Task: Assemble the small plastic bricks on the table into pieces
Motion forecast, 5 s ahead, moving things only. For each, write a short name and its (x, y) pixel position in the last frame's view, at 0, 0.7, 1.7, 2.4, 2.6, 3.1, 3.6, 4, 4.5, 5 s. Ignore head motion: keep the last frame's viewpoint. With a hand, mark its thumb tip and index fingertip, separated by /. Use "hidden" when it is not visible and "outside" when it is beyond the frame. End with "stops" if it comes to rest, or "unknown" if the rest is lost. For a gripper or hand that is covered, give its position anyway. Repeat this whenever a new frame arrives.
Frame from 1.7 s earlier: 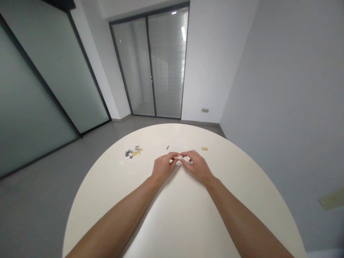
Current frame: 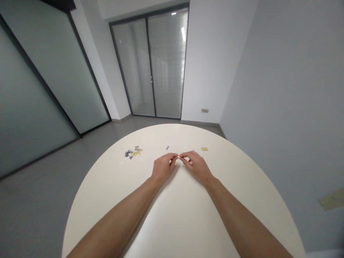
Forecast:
small white brick piece: (178, 157) (179, 157) (179, 158) (188, 154) (189, 151) (187, 148) stops
left hand: (176, 158)/(178, 157) (177, 160)/(179, 155) (177, 159)/(179, 158) (178, 165)/(179, 163) (178, 165)/(179, 163) (177, 164)/(179, 163) (177, 165)/(179, 163) (177, 164)/(179, 163) (165, 157)/(161, 150) (158, 153)/(150, 149)
right hand: (181, 159)/(179, 158) (181, 159)/(179, 157) (181, 159)/(179, 158) (190, 154)/(189, 153) (190, 150)/(189, 150) (187, 148)/(187, 147) (187, 148)/(187, 149) (187, 150)/(188, 147) (186, 155)/(188, 153) (189, 160)/(187, 156)

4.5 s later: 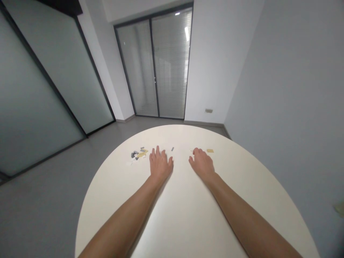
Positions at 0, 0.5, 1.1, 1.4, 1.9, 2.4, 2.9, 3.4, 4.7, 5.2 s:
flat tan brick plate: (141, 155) (141, 155) (141, 155) (141, 156) (153, 157) (166, 159) (180, 161) (183, 163) (184, 160) (184, 159)
left hand: (171, 158)/(166, 151) (163, 154)/(155, 149) (165, 154)/(157, 149) (163, 152)/(155, 149) (172, 157)/(164, 150) (177, 162)/(180, 154) (175, 161)/(178, 157) (180, 164)/(183, 159) (182, 160)/(183, 158) (179, 160)/(182, 159)
right hand: (192, 156)/(193, 154) (194, 161)/(193, 157) (194, 162)/(193, 156) (195, 162)/(193, 156) (195, 162)/(193, 156) (194, 162)/(192, 157) (190, 163)/(189, 160) (185, 163)/(184, 164) (187, 160)/(184, 158) (187, 159)/(184, 156)

